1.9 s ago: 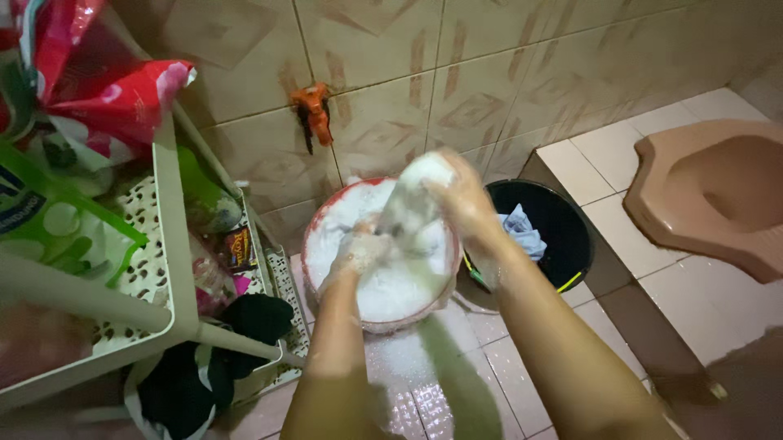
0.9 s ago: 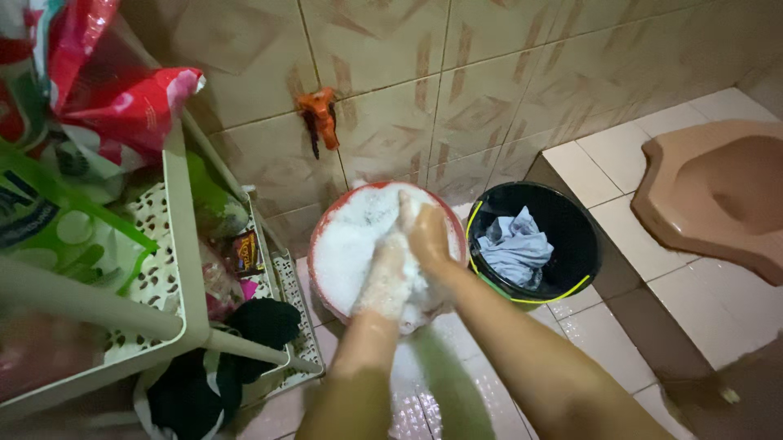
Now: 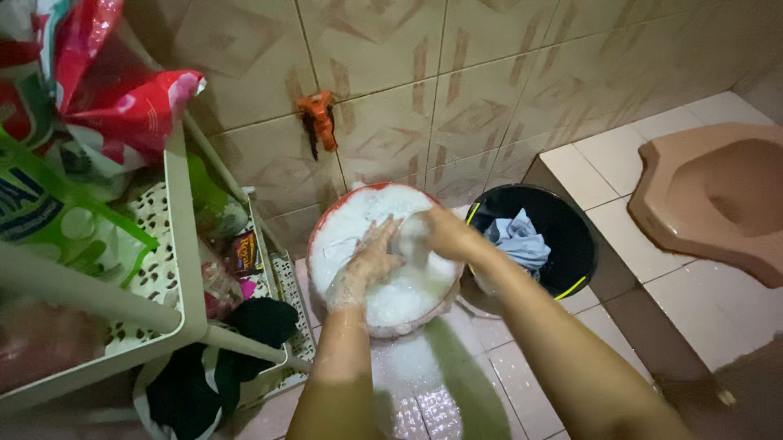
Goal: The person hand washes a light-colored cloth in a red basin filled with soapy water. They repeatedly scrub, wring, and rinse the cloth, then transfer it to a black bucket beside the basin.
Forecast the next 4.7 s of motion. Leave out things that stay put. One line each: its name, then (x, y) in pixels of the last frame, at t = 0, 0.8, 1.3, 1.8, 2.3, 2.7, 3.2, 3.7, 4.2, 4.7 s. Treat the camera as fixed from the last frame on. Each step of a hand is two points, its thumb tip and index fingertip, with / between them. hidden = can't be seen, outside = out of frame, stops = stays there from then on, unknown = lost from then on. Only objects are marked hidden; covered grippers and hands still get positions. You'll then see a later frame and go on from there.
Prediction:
white soapy cloth: (411, 242) (383, 255) (407, 260) (411, 254) (422, 236) (416, 265) (423, 264) (427, 218) (396, 257) (379, 297)
left hand: (399, 258)/(395, 219) (381, 230)/(396, 235) (413, 225)/(424, 234) (389, 201)/(402, 212) (396, 221)/(394, 223) (392, 253)/(404, 247) (423, 237)/(421, 232) (405, 250)/(390, 237) (397, 236)/(397, 235) (401, 256)/(392, 253)
right hand: (424, 236)/(421, 224) (392, 225)/(398, 231) (413, 225)/(416, 231) (405, 248)/(411, 220) (449, 182)/(450, 176) (398, 224)/(403, 240) (419, 215)/(419, 189) (439, 190)/(430, 178) (394, 240)/(409, 211) (390, 337)/(355, 310)

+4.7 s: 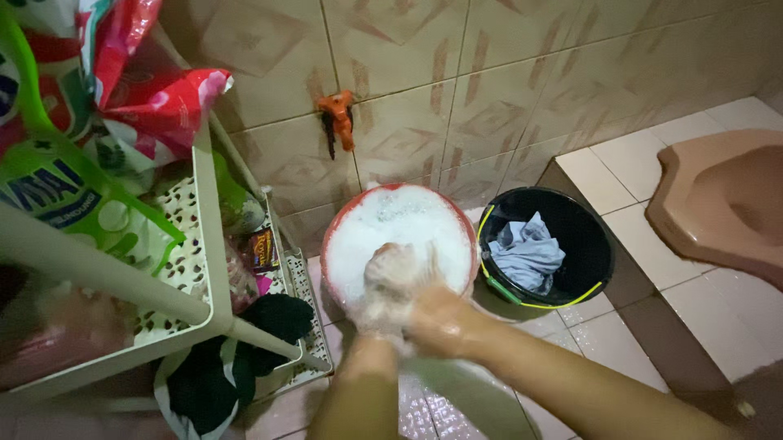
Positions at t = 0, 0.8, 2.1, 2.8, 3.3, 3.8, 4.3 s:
white soapy cloth: (394, 293) (440, 235) (427, 254) (455, 209) (412, 246) (415, 252) (450, 225)
left hand: (416, 254)/(406, 251) (404, 264)/(396, 260) (429, 242)/(424, 238) (423, 230)/(424, 232) (406, 219)/(418, 221) (411, 220)/(431, 222) (364, 184)/(398, 185)
right hand: (406, 332)/(372, 304) (457, 215)/(445, 204) (425, 238)/(426, 219) (485, 164)/(453, 173) (420, 230)/(424, 231) (420, 236)/(421, 238) (509, 208)/(514, 215)

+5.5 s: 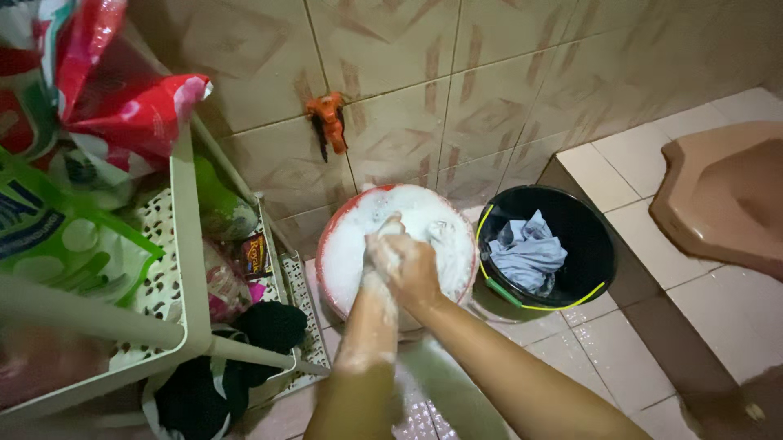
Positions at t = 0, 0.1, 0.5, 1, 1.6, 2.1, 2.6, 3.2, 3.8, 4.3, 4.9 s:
white soapy cloth: (389, 253) (397, 246) (395, 255) (391, 255) (429, 203) (409, 230) (395, 251) (415, 223) (442, 184) (411, 240) (418, 256)
left hand: (400, 214)/(411, 221) (401, 221)/(413, 227) (371, 233)/(335, 221) (393, 257)/(385, 226) (421, 242)/(415, 213) (379, 212)/(369, 184) (369, 280)/(363, 277) (387, 281)/(381, 280) (440, 231)/(443, 230) (419, 220)/(430, 217) (417, 209)/(427, 204)
right hand: (395, 238)/(392, 226) (393, 232)/(393, 228) (421, 298)/(435, 270) (418, 307)/(420, 287) (451, 190)/(439, 177) (445, 228)/(450, 220) (426, 264)/(417, 257) (434, 279)/(431, 273) (452, 128)/(449, 119) (406, 219)/(413, 197) (422, 233)/(414, 231)

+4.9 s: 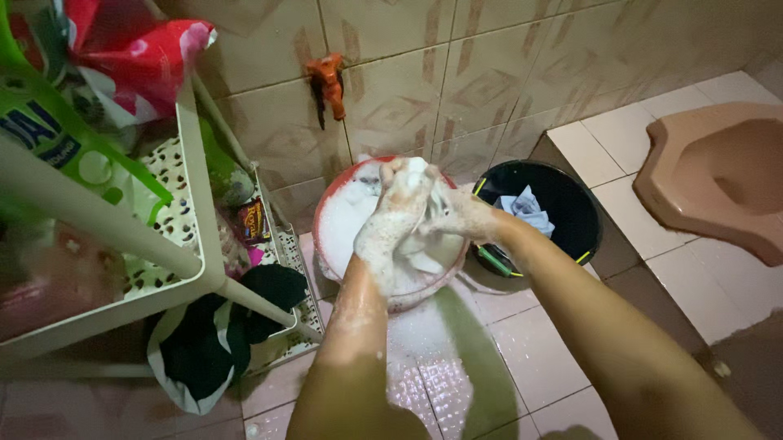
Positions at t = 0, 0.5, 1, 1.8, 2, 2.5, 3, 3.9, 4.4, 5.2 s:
white soapy cloth: (416, 220) (445, 200) (401, 222) (447, 182) (443, 191) (407, 216) (408, 212) (428, 162) (413, 169) (389, 163)
left hand: (417, 172)/(426, 169) (426, 184)/(428, 181) (417, 174)/(426, 174) (432, 194)/(430, 175) (427, 188)/(429, 180) (427, 175)/(423, 170) (437, 178)/(426, 174) (402, 192)/(401, 183) (428, 193)/(390, 147) (396, 168)/(372, 155)
right hand: (420, 197)/(411, 197) (457, 139)/(475, 133) (389, 208)/(400, 181) (471, 144)/(457, 132) (471, 130)/(476, 116) (408, 194)/(415, 168) (411, 194)/(413, 177) (463, 119)/(465, 89) (430, 203)/(419, 156) (435, 198)/(416, 176)

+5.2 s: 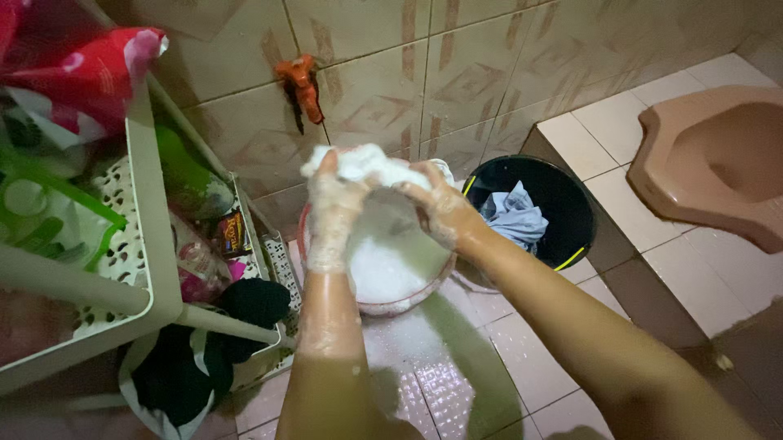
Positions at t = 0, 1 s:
white soapy cloth: (371, 169) (421, 181)
left hand: (378, 174)/(352, 161) (369, 205)/(390, 190)
right hand: (421, 203)/(399, 182) (454, 179)/(453, 155)

